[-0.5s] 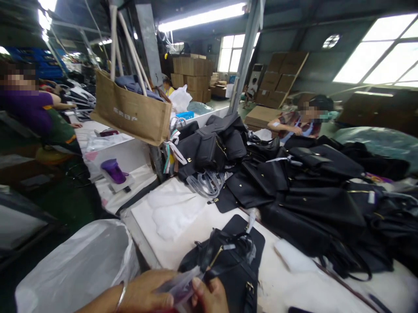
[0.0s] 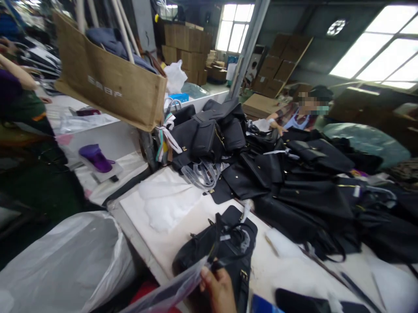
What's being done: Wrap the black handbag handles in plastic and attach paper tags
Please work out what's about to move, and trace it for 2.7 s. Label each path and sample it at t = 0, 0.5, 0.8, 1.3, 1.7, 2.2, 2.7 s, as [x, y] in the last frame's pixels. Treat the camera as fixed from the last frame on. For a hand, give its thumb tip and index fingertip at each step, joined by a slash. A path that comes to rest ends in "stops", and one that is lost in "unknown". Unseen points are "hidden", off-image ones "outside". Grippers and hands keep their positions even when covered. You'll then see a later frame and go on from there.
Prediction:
black leather backpack with gold hardware: [221, 256] [225, 259] [231, 267] [232, 261] [237, 259] [238, 253] [239, 249]
clear plastic strap sleeve: [171, 291] [164, 284] [187, 289] [177, 278] [190, 264] [196, 253] [200, 250]
right hand: [208, 267]/[205, 267] [194, 275]/[190, 271] [201, 284]/[196, 268] [212, 247]/[207, 252] [214, 244]/[207, 244] [210, 238]/[204, 240] [212, 237]/[204, 241]

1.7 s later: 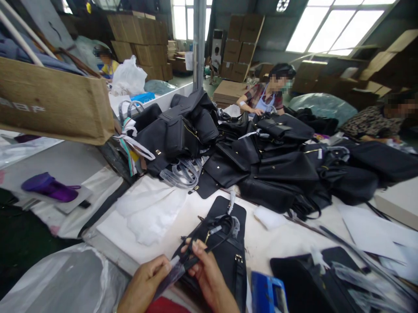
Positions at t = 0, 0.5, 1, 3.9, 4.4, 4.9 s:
black leather backpack with gold hardware: [219, 252] [221, 245] [223, 240] [227, 251] [230, 245] hidden
clear plastic strap sleeve: [171, 276] [178, 261] [184, 256] [200, 263] [200, 256] hidden
left hand: [174, 261]/[171, 280] [181, 249]/[180, 266] unknown
right hand: [194, 246]/[189, 247] [190, 241]/[186, 244] [193, 238]/[188, 244] [213, 262]/[207, 255] [206, 263]/[198, 256] [343, 273]/[339, 263]

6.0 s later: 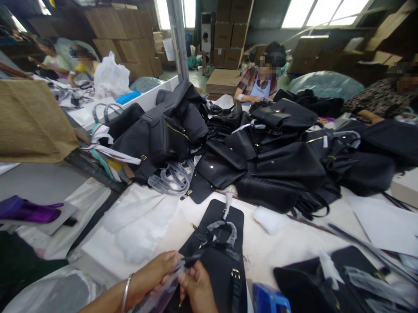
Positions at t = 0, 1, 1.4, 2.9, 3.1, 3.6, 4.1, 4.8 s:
black leather backpack with gold hardware: [216, 259] [209, 271] [212, 270] [219, 252] [218, 251] [220, 249] stops
clear plastic strap sleeve: [163, 291] outside outside [198, 258] [196, 255] [199, 246] [204, 240] [200, 245]
right hand: [181, 274]/[181, 264] [186, 268]/[184, 265] [183, 282]/[184, 271] [213, 248]/[211, 259] [222, 234]/[217, 228] [212, 233]/[207, 232] [214, 232]/[211, 234] [215, 230]/[212, 231]

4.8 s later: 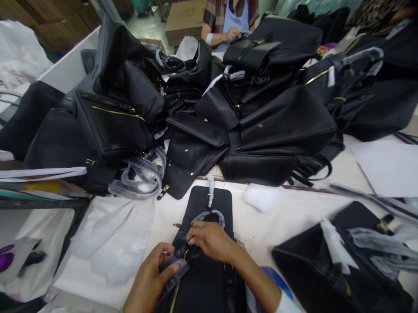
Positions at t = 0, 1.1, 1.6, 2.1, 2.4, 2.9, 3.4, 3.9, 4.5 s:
black leather backpack with gold hardware: [202, 261] [205, 258] [184, 282] [181, 299] [189, 297] [190, 267] [196, 256] [206, 249] [205, 248]
clear plastic strap sleeve: [173, 270] [183, 257] [159, 293] outside outside [166, 300] [180, 274] [189, 256] [195, 247]
left hand: [179, 263]/[176, 255] [182, 247]/[179, 228] [176, 272]/[177, 250] outside unknown
right hand: [193, 240]/[189, 242] [188, 251]/[182, 241] [180, 264]/[181, 266] [180, 271]/[181, 272] [183, 276]/[184, 276] [187, 266]/[183, 262] [193, 247]/[187, 251] [197, 233]/[190, 236] [210, 235]/[208, 237]

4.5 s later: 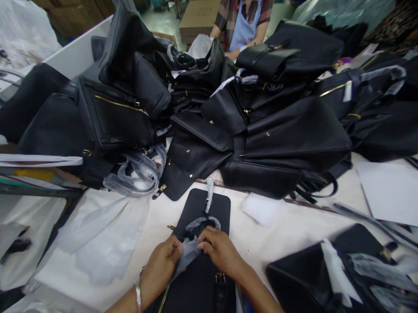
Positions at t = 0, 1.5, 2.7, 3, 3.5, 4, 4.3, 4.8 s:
black leather backpack with gold hardware: [197, 259] [197, 258] [200, 255] [201, 250] [201, 253] [202, 256] [203, 255] [201, 252]
clear plastic strap sleeve: [186, 256] [187, 256] [194, 244] [196, 243] [195, 247] [193, 251] stops
left hand: [184, 246]/[184, 255] [181, 249]/[180, 250] [188, 238]/[186, 242] [189, 237]/[188, 241] [189, 238]/[188, 240] [196, 251]/[189, 250] [198, 253]/[190, 258] [196, 252]/[190, 257]
right hand: [203, 244]/[201, 246] [192, 238]/[186, 241] [201, 232]/[199, 232] [207, 234]/[203, 234] [201, 238]/[203, 237] [208, 237]/[206, 235] [211, 238]/[209, 235] [213, 241]/[212, 238]

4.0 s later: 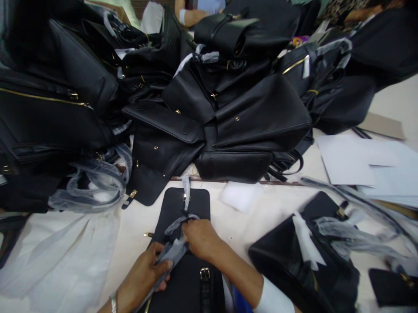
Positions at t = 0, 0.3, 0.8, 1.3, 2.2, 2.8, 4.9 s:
black leather backpack with gold hardware: [182, 259] [181, 260] [177, 257] [171, 259] [169, 251] [171, 255] [217, 199]
clear plastic strap sleeve: [171, 257] [170, 258] [171, 256] [168, 257] [166, 260] [166, 264] hidden
left hand: [174, 257]/[168, 257] [176, 258]/[170, 265] [174, 258]/[170, 264] [166, 265]/[166, 270] [170, 266]/[168, 269] [170, 263]/[170, 253] unknown
right hand: [187, 238]/[185, 236] [191, 238]/[189, 235] [193, 240]/[192, 237] [187, 231]/[183, 231] [171, 244]/[168, 245] [170, 244]/[171, 245] outside

